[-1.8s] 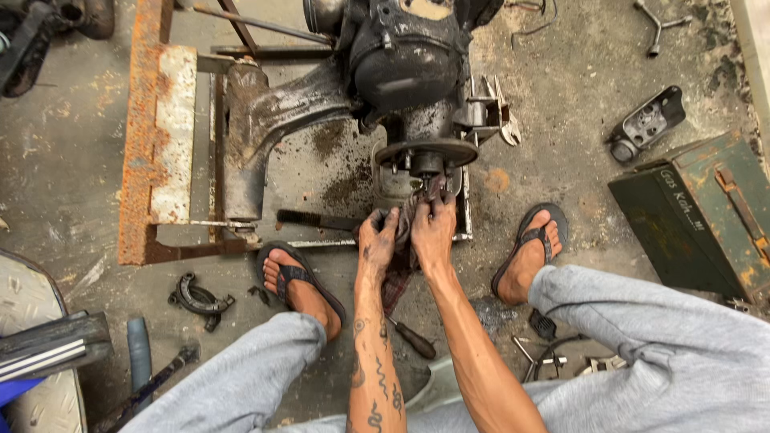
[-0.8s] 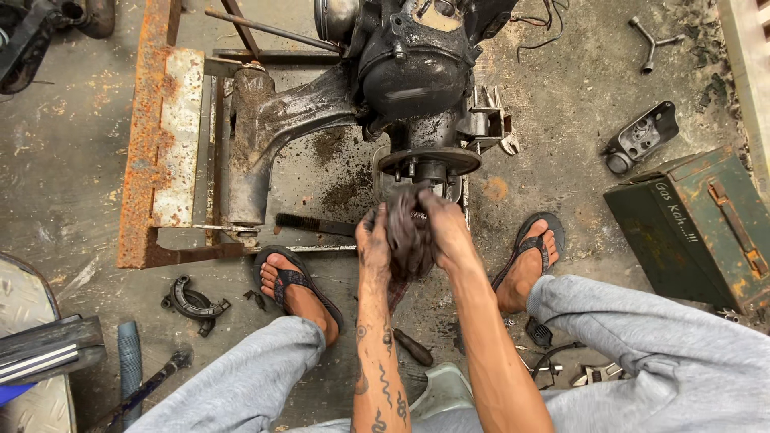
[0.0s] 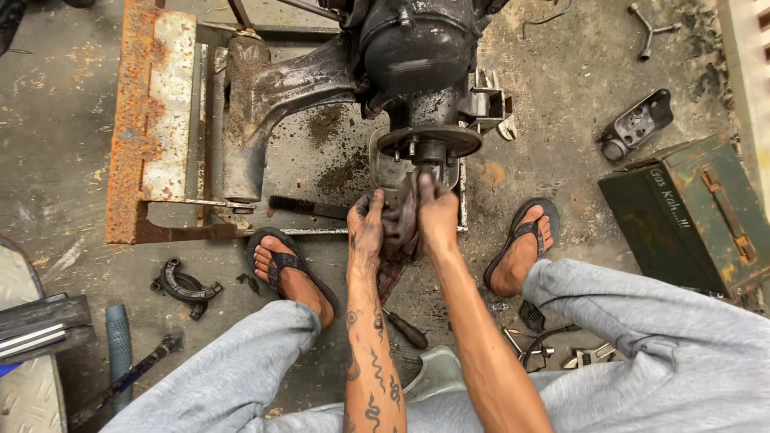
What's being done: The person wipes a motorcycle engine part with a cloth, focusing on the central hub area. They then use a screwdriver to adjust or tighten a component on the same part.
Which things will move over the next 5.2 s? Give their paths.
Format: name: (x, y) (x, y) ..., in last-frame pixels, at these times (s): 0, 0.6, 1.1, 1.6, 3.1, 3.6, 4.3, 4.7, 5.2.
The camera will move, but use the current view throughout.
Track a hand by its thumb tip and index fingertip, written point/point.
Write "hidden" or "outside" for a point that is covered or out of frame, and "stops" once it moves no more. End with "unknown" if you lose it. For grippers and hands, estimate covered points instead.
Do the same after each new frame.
dirty reddish checked cloth: (401, 229) (400, 217) (415, 229) (421, 223) (420, 213) (416, 213) (413, 244) stops
left hand: (383, 191)/(390, 207) (385, 184)/(395, 199) (422, 179)/(412, 188) (443, 230)/(434, 239) (432, 215)/(427, 214) (420, 204)/(413, 207) (417, 214)/(414, 224) (434, 225)/(424, 228) (425, 224)/(419, 246)
right hand: (411, 177)/(404, 184) (406, 153)/(398, 169) (425, 185)/(414, 183) (464, 197)/(460, 198) (435, 181)/(426, 186) (425, 190)/(423, 183) (436, 217)/(437, 217) (448, 192)/(451, 195) (433, 205)/(425, 215)

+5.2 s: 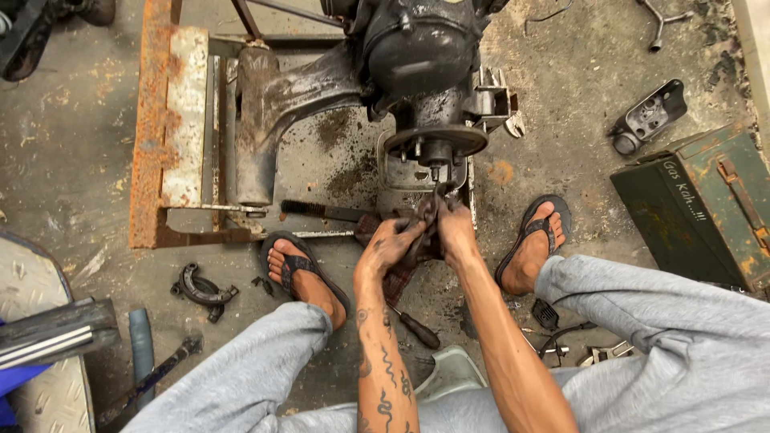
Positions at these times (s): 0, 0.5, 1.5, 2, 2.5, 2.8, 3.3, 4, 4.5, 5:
dirty reddish checked cloth: (420, 238) (408, 222) (406, 224) (420, 221) (401, 245) (410, 235) (407, 228) (404, 230) (398, 225) (390, 226)
left hand: (430, 223)/(425, 245) (392, 191)/(393, 213) (391, 179)/(396, 199) (408, 181)/(408, 188) (386, 212)/(390, 210) (391, 186)/(397, 189) (407, 199)/(407, 199) (393, 210)/(384, 218) (381, 177)/(378, 183) (384, 180)/(389, 194)
right hand: (438, 204)/(430, 214) (409, 164)/(408, 181) (412, 150)/(420, 161) (429, 175)/(439, 174) (385, 212)/(397, 183) (395, 194)/(414, 160) (387, 223)/(386, 202) (379, 215)/(381, 201) (382, 202)/(387, 180) (402, 182)/(391, 180)

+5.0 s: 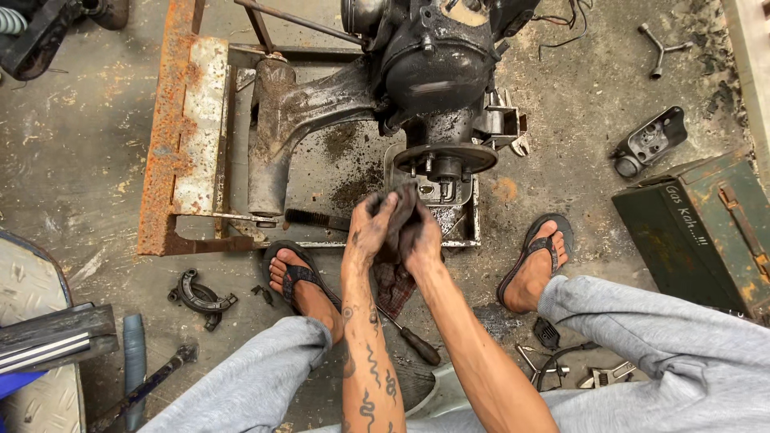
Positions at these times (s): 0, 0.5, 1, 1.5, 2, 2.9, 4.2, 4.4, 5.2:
dirty reddish checked cloth: (398, 238) (392, 231) (396, 231) (405, 240) (395, 243) (402, 256) (410, 234) (414, 240) (414, 250)
left hand: (394, 193)/(399, 206) (379, 187)/(386, 188) (378, 187)/(387, 186) (401, 187)/(406, 180) (396, 166)/(387, 174) (395, 233)/(383, 248) (416, 165)/(400, 168) (415, 178)/(401, 173) (420, 184)/(417, 180)
right hand: (413, 196)/(401, 193) (401, 183)/(400, 177) (414, 168)/(398, 168) (405, 185)/(413, 170) (402, 200)/(404, 191) (383, 255)/(395, 267) (424, 205)/(428, 205) (431, 212)/(422, 205) (418, 216)/(413, 212)

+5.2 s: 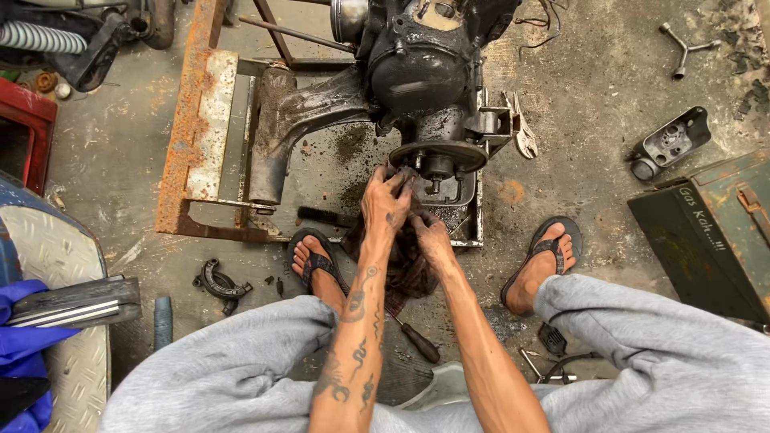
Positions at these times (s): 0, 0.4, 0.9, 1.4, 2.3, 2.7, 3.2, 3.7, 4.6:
dirty reddish checked cloth: (404, 247) (408, 246) (413, 235) (417, 229) (421, 232) (424, 225) (426, 223) (424, 234) (417, 248)
left hand: (410, 184)/(409, 181) (411, 183)/(405, 172) (396, 185)/(407, 191) (401, 168)/(398, 172) (404, 176)/(399, 174) (400, 173)/(418, 174) (406, 170)/(421, 173) (427, 194)/(423, 182) (420, 193)/(420, 184)
right hand: (408, 214)/(406, 211) (425, 203)/(422, 207) (436, 200)/(433, 207) (439, 200)/(436, 205) (441, 199)/(433, 203) (449, 202)/(442, 207) (448, 202)/(441, 207) (462, 200)/(452, 206) (419, 226)/(416, 224)

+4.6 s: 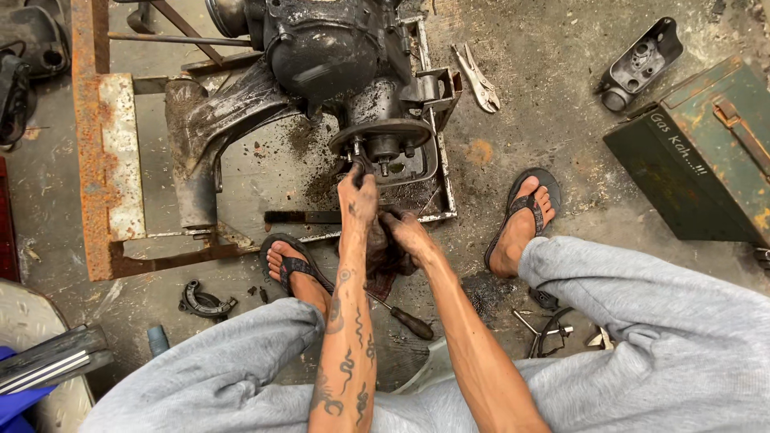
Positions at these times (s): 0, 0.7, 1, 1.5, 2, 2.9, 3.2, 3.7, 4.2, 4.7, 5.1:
dirty reddish checked cloth: (381, 235) (393, 252) (397, 229) (395, 253) (393, 241) (392, 215) (389, 218) (382, 234) (383, 237) (386, 231) (386, 231)
left hand: (369, 178)/(369, 168) (384, 203)/(383, 205) (391, 209)/(381, 217) (374, 231)/(381, 234) (360, 220)/(359, 222) (379, 172)/(378, 164) (372, 174)/(370, 163) (368, 195)/(377, 207) (357, 200)/(342, 213) (343, 137)/(340, 135) (344, 139)/(339, 140)
right hand: (380, 211)/(379, 209) (399, 224)/(401, 220) (393, 239)/(400, 228) (398, 247)/(403, 241) (403, 232)/(414, 230) (390, 161)/(395, 148) (393, 172)/(394, 160) (384, 196)/(387, 188) (428, 157)/(426, 155) (406, 125)/(409, 123) (403, 121)/(402, 116)

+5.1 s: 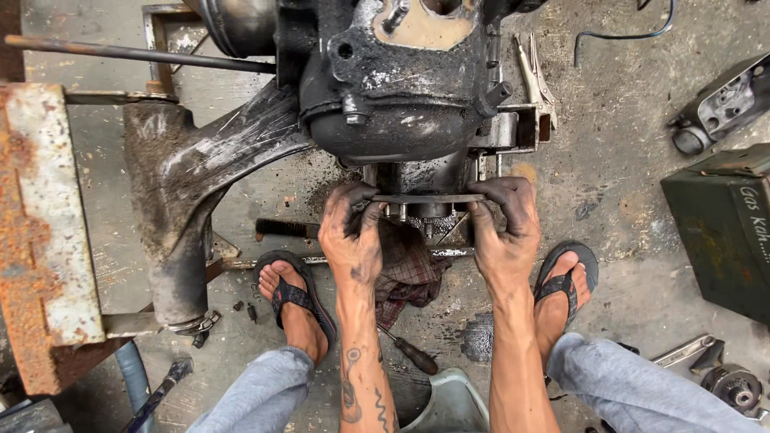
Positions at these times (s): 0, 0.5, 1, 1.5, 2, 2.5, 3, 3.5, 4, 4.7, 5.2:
dirty reddish checked cloth: (403, 267) (406, 270) (417, 337) (416, 319) (425, 315) (412, 315) (407, 313) (403, 300) (401, 281) (382, 281) (373, 272)
left hand: (384, 201)/(375, 194) (388, 241)/(351, 234) (417, 286)/(416, 282) (401, 266)/(402, 270) (411, 267)/(406, 262) (396, 265)/(398, 261) (382, 272)/(386, 267) (383, 267)/(374, 260) (380, 242)/(380, 234) (354, 247)/(359, 239) (335, 256)/(341, 247)
right hand: (474, 196)/(471, 187) (453, 238)/(451, 236) (409, 304)/(411, 296) (419, 297)/(415, 285) (414, 294)/(419, 271) (424, 288)/(423, 275) (456, 244)/(448, 231) (435, 253)/(443, 205) (444, 237)/(450, 201) (418, 249)/(426, 205) (397, 224)/(418, 191)

